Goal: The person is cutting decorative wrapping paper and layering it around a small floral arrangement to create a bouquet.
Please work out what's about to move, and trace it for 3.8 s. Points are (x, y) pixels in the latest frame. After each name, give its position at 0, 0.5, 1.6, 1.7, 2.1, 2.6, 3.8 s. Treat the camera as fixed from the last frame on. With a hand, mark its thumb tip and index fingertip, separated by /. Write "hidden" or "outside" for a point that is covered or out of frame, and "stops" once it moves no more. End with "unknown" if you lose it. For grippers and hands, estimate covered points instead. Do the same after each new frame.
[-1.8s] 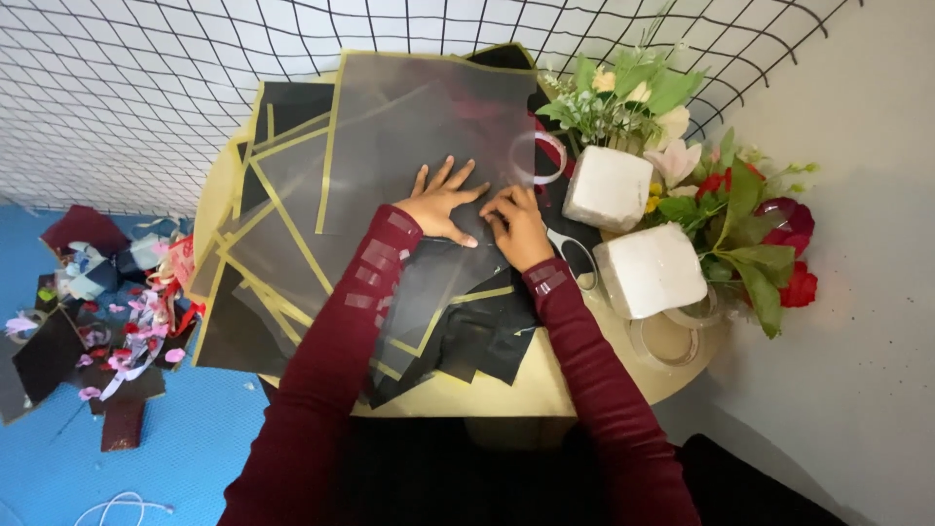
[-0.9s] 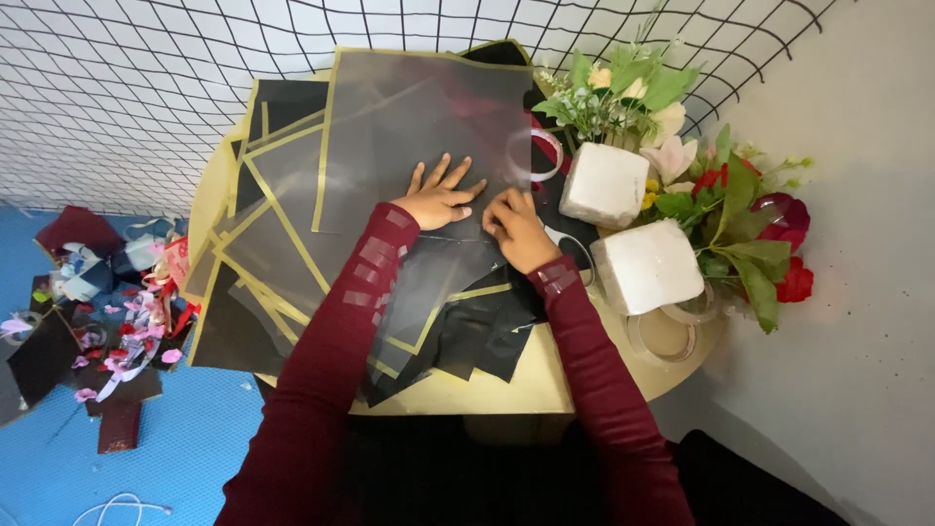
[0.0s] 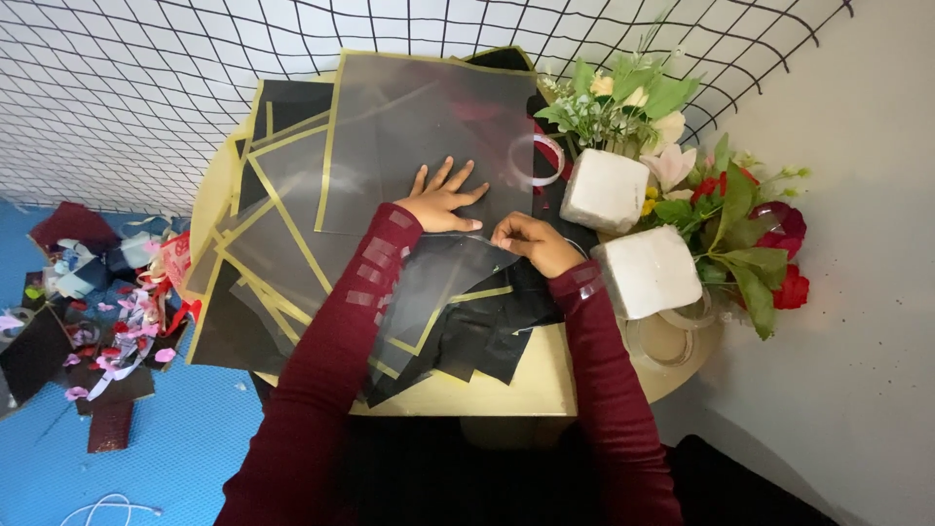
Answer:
translucent grey wrapping sheet with gold border: (430, 142) (431, 143) (429, 143) (428, 142) (432, 144) (435, 145) (545, 132)
left hand: (484, 226)/(485, 191) (484, 230)/(487, 192) (482, 238)/(490, 192) (484, 241)/(493, 193) (422, 165)/(381, 132) (358, 159)/(333, 134) (505, 155)/(501, 110)
right hand: (501, 242)/(499, 246) (513, 279)/(513, 277) (538, 233)/(541, 236) (527, 212)/(541, 210) (516, 199)/(539, 190) (537, 178)/(541, 176) (558, 168)/(577, 156)

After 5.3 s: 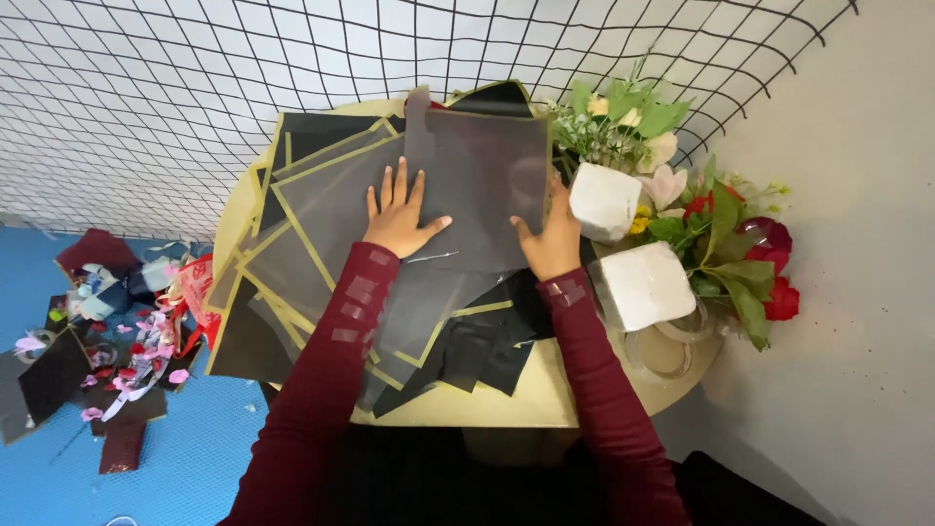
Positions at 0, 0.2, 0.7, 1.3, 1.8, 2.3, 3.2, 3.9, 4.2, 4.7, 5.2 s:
translucent grey wrapping sheet with gold border: (476, 190) (463, 187) (452, 182) (448, 182) (450, 185) (447, 187) (447, 181) (442, 175) (447, 173) (443, 179) (447, 181)
left hand: (450, 220)/(422, 176) (451, 219)/(422, 177) (454, 233)/(418, 194) (447, 218)/(421, 182) (438, 209)/(418, 168) (416, 192)/(399, 165) (463, 258)/(454, 248) (436, 267)/(434, 255) (410, 271)/(420, 245) (459, 261)/(451, 250) (458, 264)/(452, 251)
right hand: (514, 219)/(553, 176) (476, 237)/(515, 171) (473, 233)/(481, 198) (448, 250)/(473, 208) (440, 255)/(473, 208) (440, 254)/(474, 207) (440, 270)/(473, 207) (403, 262)/(389, 254) (400, 263)/(397, 263) (463, 236)/(462, 233) (472, 237)/(471, 234)

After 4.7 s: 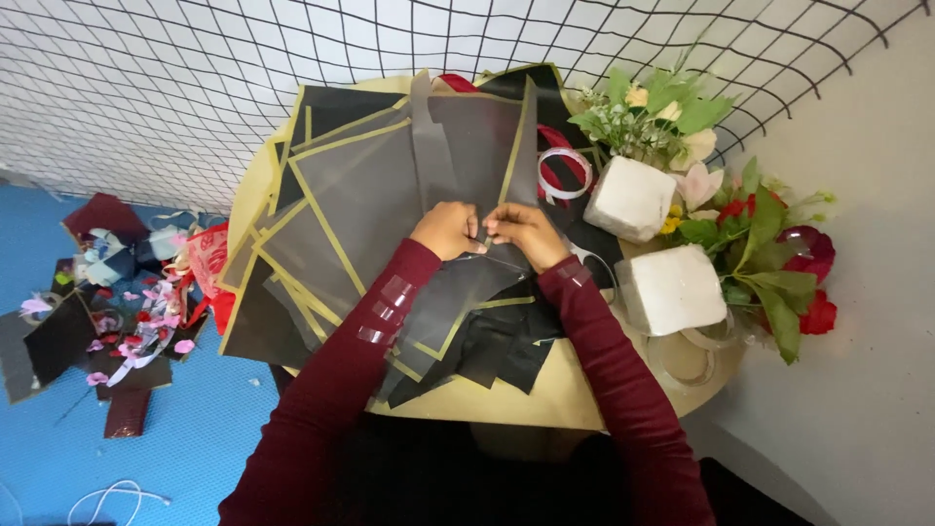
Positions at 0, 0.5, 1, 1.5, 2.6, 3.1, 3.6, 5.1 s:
left hand: (480, 251)/(473, 239) (479, 254)/(473, 240) (479, 253)/(472, 239) (480, 252)/(474, 238) (474, 246)/(473, 235) (462, 244)/(464, 237) (475, 246)/(479, 224) (470, 258)/(469, 226)
right hand: (487, 225)/(485, 221) (495, 226)/(493, 223) (489, 233)/(492, 224) (493, 233)/(506, 209) (489, 235)/(488, 225) (394, 270)/(383, 255) (448, 231)/(444, 224) (475, 250)/(477, 215)

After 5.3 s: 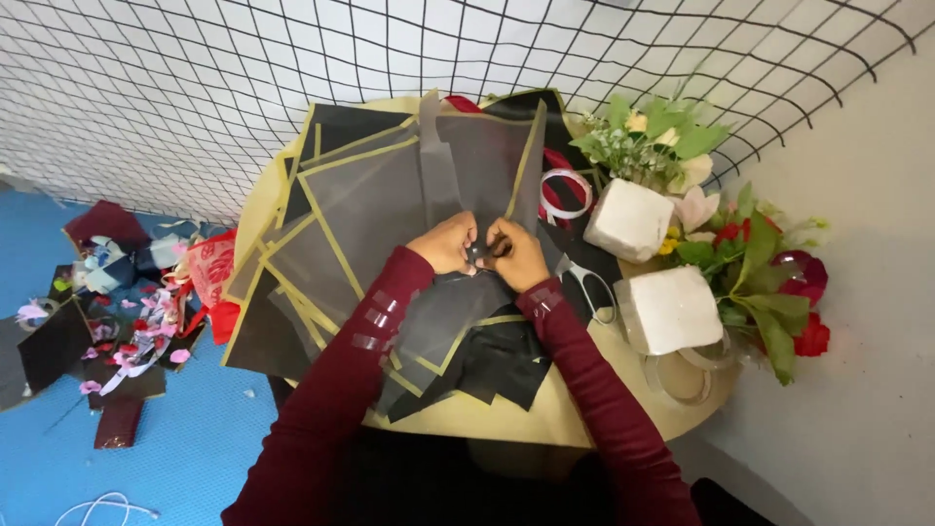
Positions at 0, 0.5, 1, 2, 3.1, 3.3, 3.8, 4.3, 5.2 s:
translucent grey wrapping sheet with gold border: (479, 178) (478, 178) (481, 180) (490, 191) (449, 183) (454, 169) (518, 56) (516, 53) (516, 44)
cream flower arrangement in white foam block: (640, 175) (640, 175) (640, 175) (639, 167) (491, 174) (502, 162) (508, 161) (508, 153) (508, 149)
left hand: (472, 272)/(472, 241) (473, 274)/(472, 243) (492, 245)/(475, 225) (474, 188)/(436, 177) (487, 217)/(436, 193) (492, 221)/(464, 182) (492, 230)/(462, 164) (487, 217)/(457, 166) (486, 218)/(454, 167)
right hand: (479, 261)/(489, 242) (481, 245)/(488, 239) (508, 247)/(515, 246) (592, 213)/(655, 202) (497, 229)/(547, 207) (503, 223)/(535, 198) (508, 232)/(538, 202) (499, 247)/(539, 206) (502, 253)/(543, 203)

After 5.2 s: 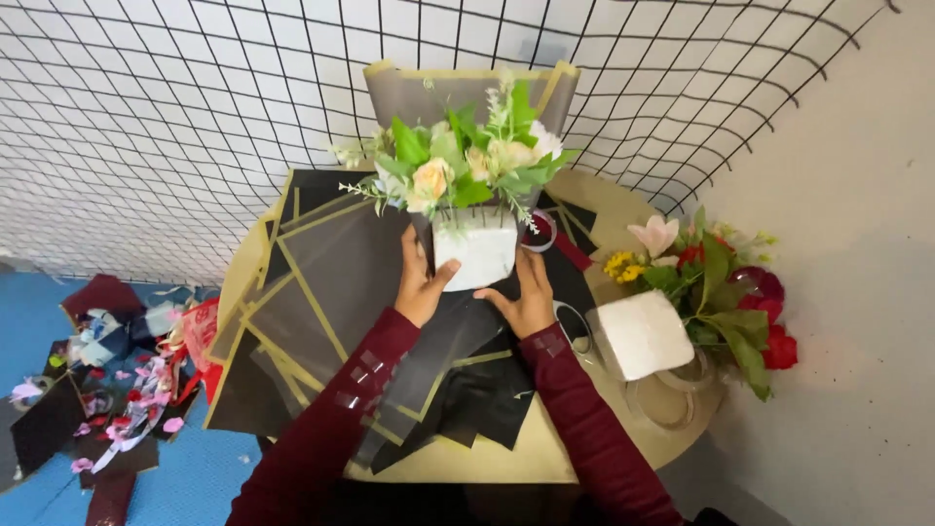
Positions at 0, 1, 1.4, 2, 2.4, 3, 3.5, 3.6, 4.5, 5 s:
translucent grey wrapping sheet with gold border: (467, 105) (465, 110) (457, 111) (475, 108) (481, 113) (474, 109) (464, 131) (467, 126) (477, 134) (503, 130)
cream flower arrangement in white foam block: (470, 196) (470, 198) (467, 196) (482, 193) (492, 199) (491, 188) (479, 215) (483, 211) (507, 210) (550, 193)
left hand: (456, 261)/(422, 217) (451, 254)/(419, 224) (452, 258)/(421, 231) (452, 257)/(431, 230) (465, 263)/(438, 236) (473, 266)/(442, 236) (470, 273)/(452, 262) (477, 270)/(458, 258) (467, 273)/(477, 259) (481, 276)/(503, 262)
right hand: (476, 292)/(510, 242) (487, 275)/(512, 245) (492, 271)/(518, 239) (506, 265)/(525, 239) (519, 262)/(532, 243) (510, 268)/(569, 238) (499, 266)/(537, 236) (500, 265)/(541, 234) (493, 270)/(566, 231) (505, 275)/(567, 228)

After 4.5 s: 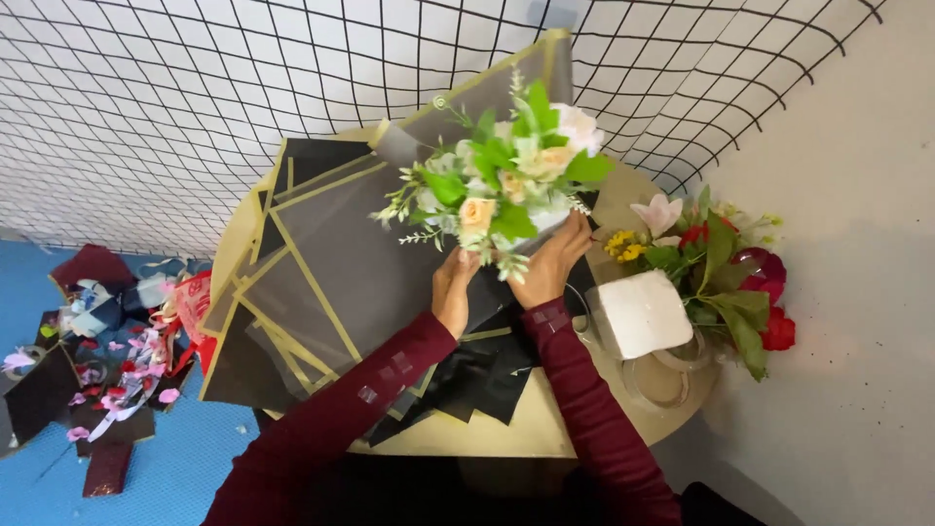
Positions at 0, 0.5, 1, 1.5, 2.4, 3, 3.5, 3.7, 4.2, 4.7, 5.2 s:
translucent grey wrapping sheet with gold border: (479, 105) (507, 101) (443, 181) (436, 190) (426, 192) (418, 190) (417, 191) (417, 190) (414, 193) (415, 205) (416, 197)
cream flower arrangement in white foam block: (508, 187) (553, 169) (502, 188) (485, 180) (469, 173) (462, 172) (459, 172) (460, 170) (468, 171) (474, 187) (476, 188)
left hand: (466, 250)/(476, 236) (481, 254)/(503, 240) (475, 267)/(453, 198) (474, 246)/(435, 214) (470, 241)/(420, 209) (472, 242)/(437, 209) (474, 242)/(431, 212) (476, 245)/(426, 209) (448, 263)/(440, 217) (464, 263)/(445, 210) (468, 266)/(450, 206)
right hand: (493, 249)/(569, 209) (505, 254)/(570, 206) (475, 269)/(517, 210) (470, 265)/(519, 218) (457, 271)/(457, 267) (475, 242)/(482, 238) (476, 244)/(486, 244) (480, 244)/(489, 244) (461, 251)/(476, 257) (463, 260)/(478, 258) (475, 257)/(490, 243)

